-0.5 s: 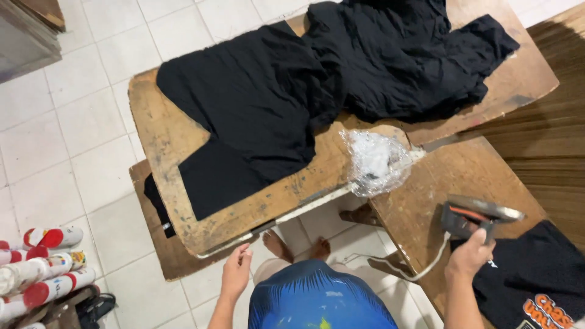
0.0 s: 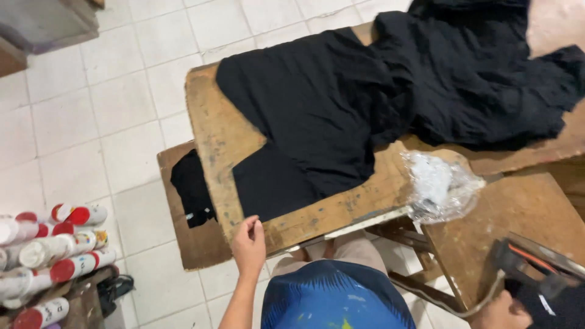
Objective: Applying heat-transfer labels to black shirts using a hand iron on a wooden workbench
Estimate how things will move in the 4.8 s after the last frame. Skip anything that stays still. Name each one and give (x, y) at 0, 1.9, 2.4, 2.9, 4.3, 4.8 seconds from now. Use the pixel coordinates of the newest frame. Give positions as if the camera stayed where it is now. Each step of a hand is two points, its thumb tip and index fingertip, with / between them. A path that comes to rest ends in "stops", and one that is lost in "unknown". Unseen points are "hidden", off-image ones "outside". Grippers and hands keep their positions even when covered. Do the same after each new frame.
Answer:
black T-shirt: (306, 119) (389, 41) outside (393, 83) (369, 120) (369, 123)
left hand: (256, 224)/(258, 217) (239, 32)/(228, 71) outside (223, 124)/(230, 95) (241, 167)/(225, 158) (236, 168)/(220, 156)

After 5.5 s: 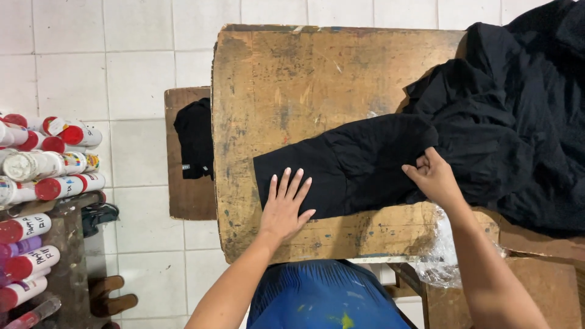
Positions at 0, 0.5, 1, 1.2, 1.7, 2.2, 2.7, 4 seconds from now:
black T-shirt: (416, 160) (405, 164) (393, 165) (392, 162) (398, 157) (398, 154) (399, 155) (403, 157)
left hand: (315, 212)/(310, 179) (271, 212)/(267, 213) (268, 219)/(273, 209) (266, 202)/(268, 193) (265, 199)/(267, 185) (266, 201)/(262, 203) (264, 201)/(257, 203) (298, 193)/(295, 168)
right hand: (406, 171)/(417, 166) (321, 216)/(318, 206) (291, 203)/(294, 207) (284, 208)/(282, 204) (298, 206)/(293, 180) (288, 206)/(285, 178) (288, 206)/(282, 180) (299, 207)/(308, 171)

